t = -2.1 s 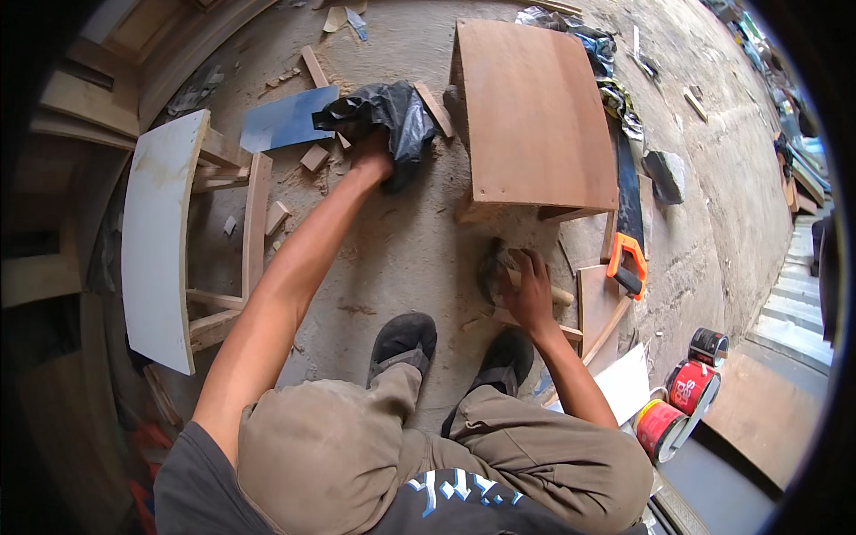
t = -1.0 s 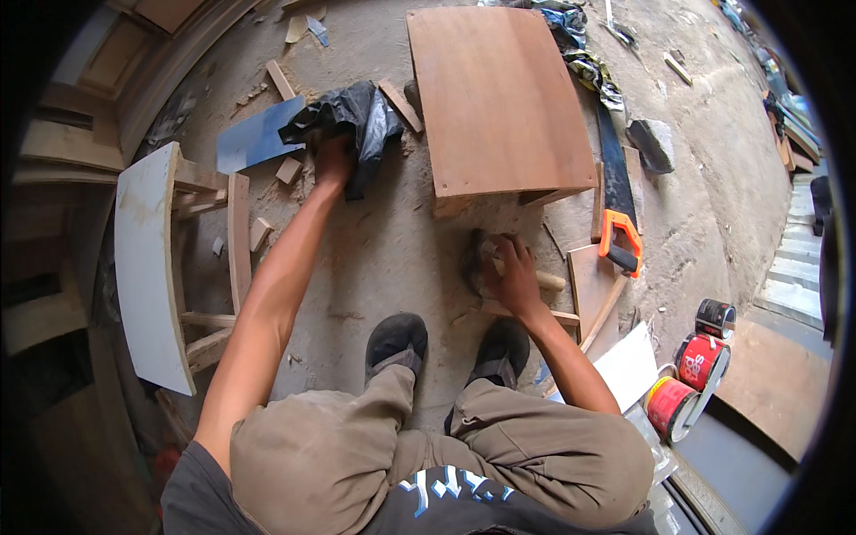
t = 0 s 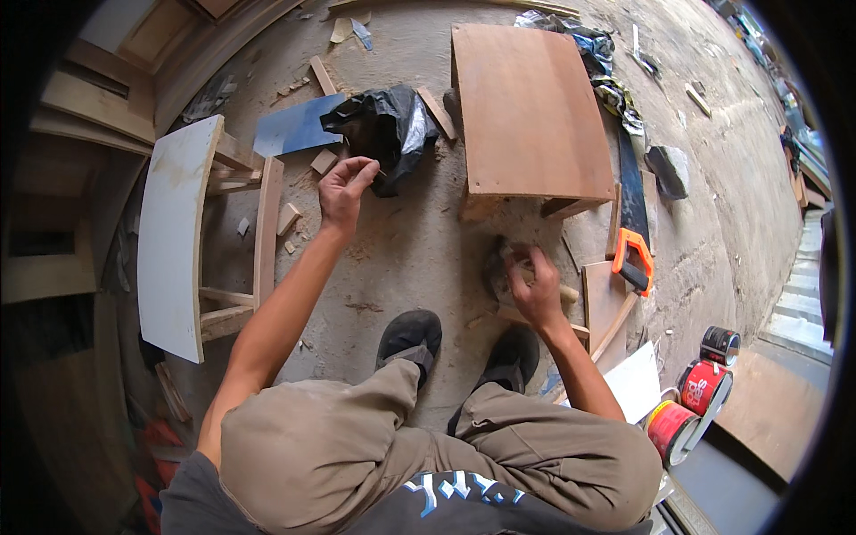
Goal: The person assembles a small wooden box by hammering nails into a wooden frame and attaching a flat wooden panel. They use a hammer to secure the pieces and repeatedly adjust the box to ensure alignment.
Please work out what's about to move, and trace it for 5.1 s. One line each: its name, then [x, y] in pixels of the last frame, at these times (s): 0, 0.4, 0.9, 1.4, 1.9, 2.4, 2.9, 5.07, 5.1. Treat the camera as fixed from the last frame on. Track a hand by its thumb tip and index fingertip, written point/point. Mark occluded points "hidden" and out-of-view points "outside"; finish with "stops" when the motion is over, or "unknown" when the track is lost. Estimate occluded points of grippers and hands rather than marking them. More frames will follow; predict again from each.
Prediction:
claw hammer with wooden handle: [522, 278] [522, 278] [522, 278] [522, 278] [522, 278] [522, 278] [522, 278] [645, 210] [647, 209]
small metal nail: [366, 162] [494, 228] [555, 240] [598, 173] [592, 181] [590, 176] hidden hidden hidden
left hand: [372, 165]/[374, 161] [477, 220]/[483, 209] [536, 245]/[550, 237] [584, 197]/[591, 168] [582, 188]/[579, 173] [587, 186]/[588, 175] stops
right hand: [511, 263]/[516, 247] [506, 260]/[517, 237] [556, 256]/[564, 233] [604, 180]/[605, 170] [599, 186]/[601, 173] [594, 187]/[598, 173] [559, 261]/[587, 242] [643, 264]/[654, 248] [644, 263]/[654, 247]

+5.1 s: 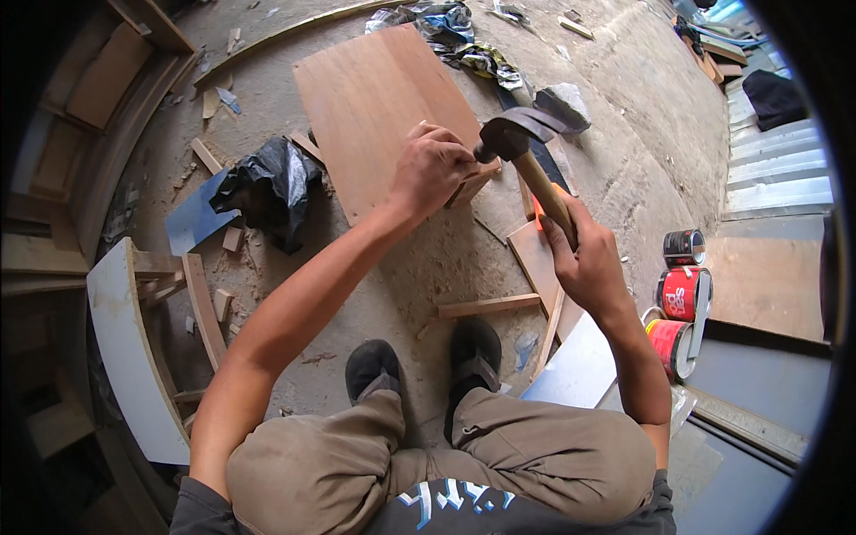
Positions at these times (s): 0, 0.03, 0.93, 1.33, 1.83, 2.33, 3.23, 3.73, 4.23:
claw hammer with wooden handle: [530, 169] [531, 166] [542, 169] [544, 169] [567, 157] [541, 158] [508, 182] [516, 186] [465, 275]
left hand: [471, 167]/[471, 160] [470, 167]/[470, 160] [475, 182]/[461, 135] [474, 184]/[460, 131] [436, 146]/[443, 101] [431, 148]/[445, 111] [430, 149]/[449, 117] [425, 152]/[443, 120] [331, 182]/[344, 180]
right hand: [551, 221]/[558, 200] [552, 220]/[558, 199] [543, 224]/[555, 193] [544, 225]/[556, 198] [556, 216]/[566, 199] [533, 222]/[550, 200] [521, 234]/[532, 218] [512, 227]/[526, 208] [489, 273]/[497, 250]

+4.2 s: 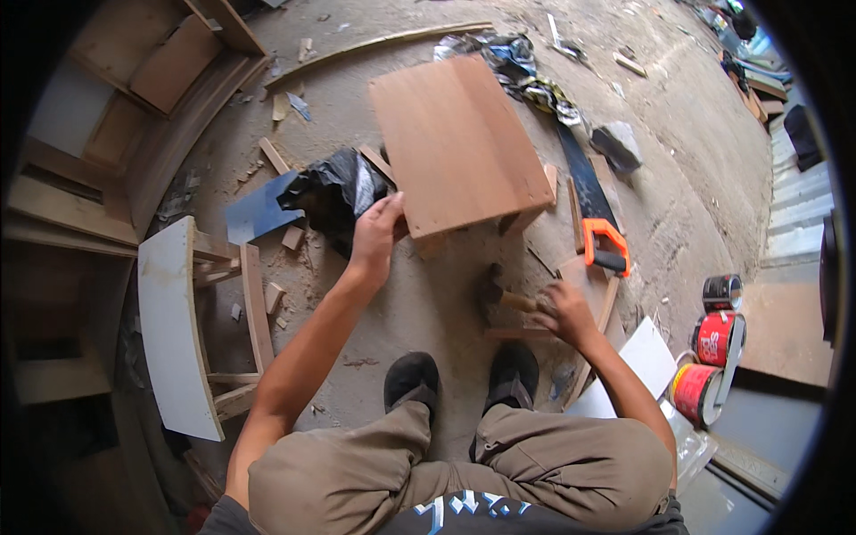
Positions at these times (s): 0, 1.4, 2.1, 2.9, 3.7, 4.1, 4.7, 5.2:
small wooden box with plywood top: [459, 144] [502, 69] [466, 103] [464, 143] [457, 146] [457, 122] [288, 205] [312, 199]
left hand: [400, 195]/[412, 195] [319, 39]/[337, 45] [321, 70]/[335, 70] [406, 144]/[405, 141] [449, 226]/[446, 209] [427, 207]/[436, 189] [246, 339]/[249, 284] [232, 285]/[259, 261]
right hand: [537, 300]/[547, 279] [571, 84]/[554, 77] [618, 159]/[597, 155] [497, 200]/[500, 190] [552, 159]/[541, 166] [549, 137]/[536, 147] [419, 187]/[398, 179] [433, 182]/[411, 181]

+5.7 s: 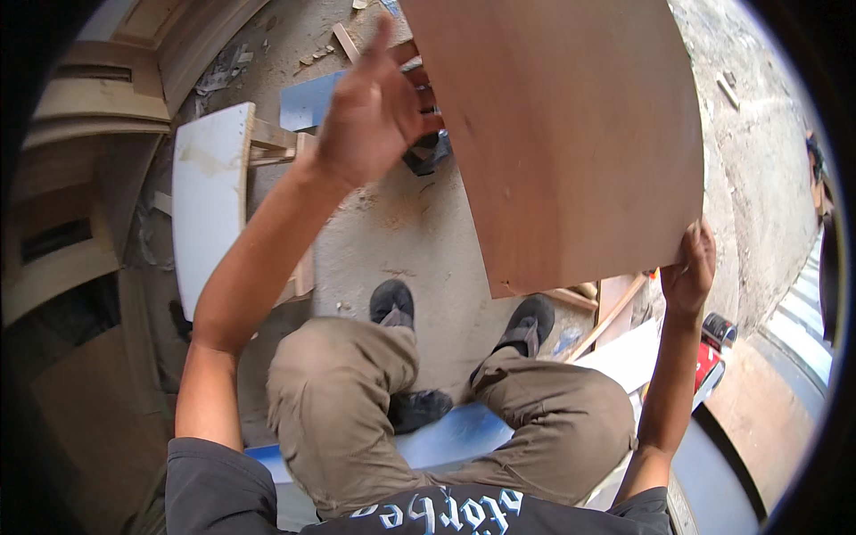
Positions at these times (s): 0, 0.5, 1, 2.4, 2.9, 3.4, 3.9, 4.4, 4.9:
small wooden box with plywood top: [568, 140] [564, 185] [486, 316] [456, 283] [494, 293] stops
black plastic bag: [425, 151] [425, 151] [425, 151] [425, 151] [425, 151] [425, 151] [425, 151] [425, 151] [447, 101]
left hand: [379, 23]/[454, 43] [374, 113]/[435, 134] [433, 156]/[420, 165] [474, 220]/[470, 183] [505, 259]/[542, 221] unknown
right hand: [695, 232]/[676, 197] [650, 343]/[621, 332] [539, 418]/[496, 404] [467, 357]/[467, 370] [490, 373]/[500, 400] [483, 325]/[509, 361] [486, 324]/[512, 360] [514, 234]/[545, 246] [438, 135]/[444, 124]

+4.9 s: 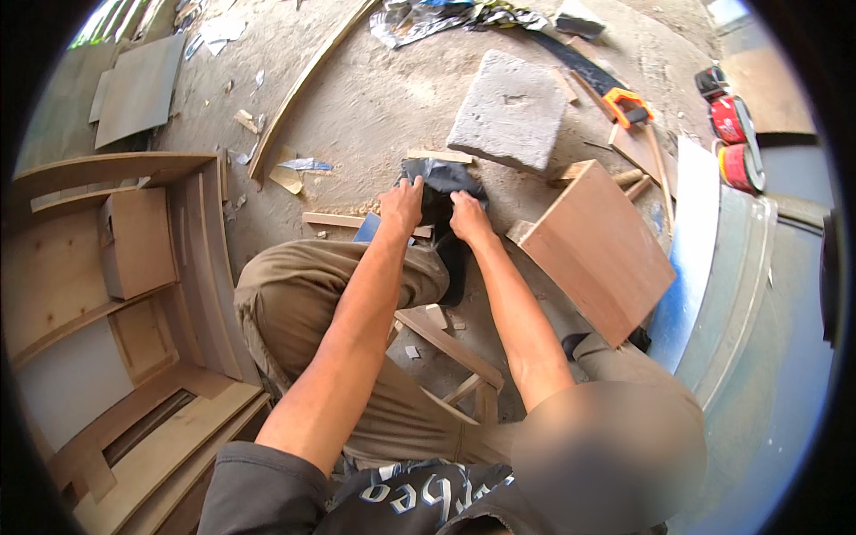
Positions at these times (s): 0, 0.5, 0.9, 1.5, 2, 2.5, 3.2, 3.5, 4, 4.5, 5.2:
claw hammer with wooden handle: [623, 179] [623, 179] [623, 179] [623, 179] [623, 179] [623, 179] [623, 179] [623, 179] [594, 183] [608, 178] [663, 313]
small metal nail: hidden hidden hidden [564, 190] [579, 226] [593, 206] hidden hidden hidden hidden hidden
left hand: [412, 199]/[411, 175] [402, 187]/[403, 170] [421, 176]/[419, 153] [538, 174]/[531, 166] [582, 219]/[581, 212] [599, 196]/[592, 195] [588, 209]/[585, 203] [588, 197]/[590, 191] [587, 204]/[591, 200] [589, 202]/[589, 198] [614, 222]/[614, 217]
right hand: [454, 207]/[447, 196] [440, 195]/[440, 195] [448, 196]/[451, 196] [568, 192]/[563, 196] [580, 232]/[572, 230] [595, 222]/[589, 217] [620, 241]/[617, 243] [635, 215]/[629, 215] [614, 189]/[616, 177] [626, 182]/[627, 182] [644, 309]/[641, 314]

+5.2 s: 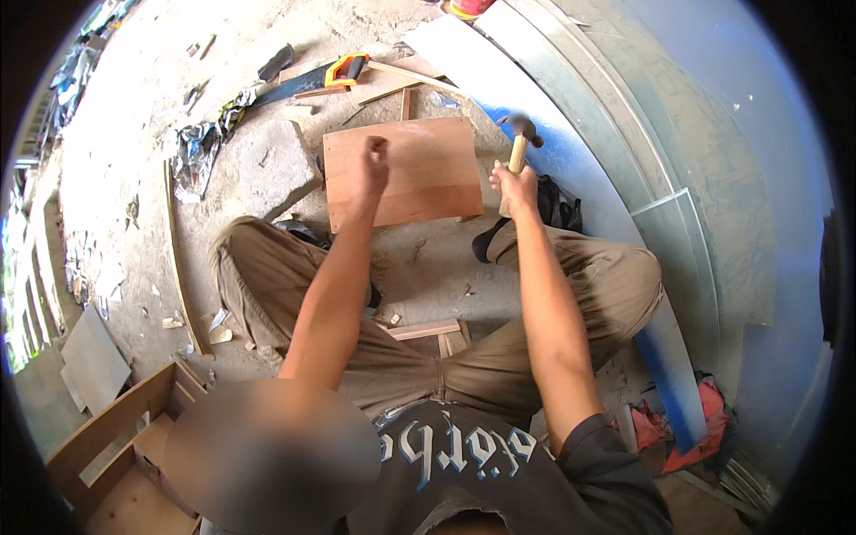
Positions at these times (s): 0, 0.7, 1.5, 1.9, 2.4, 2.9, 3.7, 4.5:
claw hammer with wooden handle: [518, 152] [505, 197] [511, 194] [540, 190] [517, 220] [508, 217] stops
left hand: [394, 147]/[391, 145] [461, 194]/[458, 192] [470, 197]/[467, 193] stops
right hand: [499, 167]/[505, 173] [483, 207]/[484, 211] [495, 204]/[500, 213] [521, 203]/[532, 208] [508, 228]/[522, 230] [499, 230]/[513, 224] [494, 228]/[505, 222] [494, 228]/[507, 217]

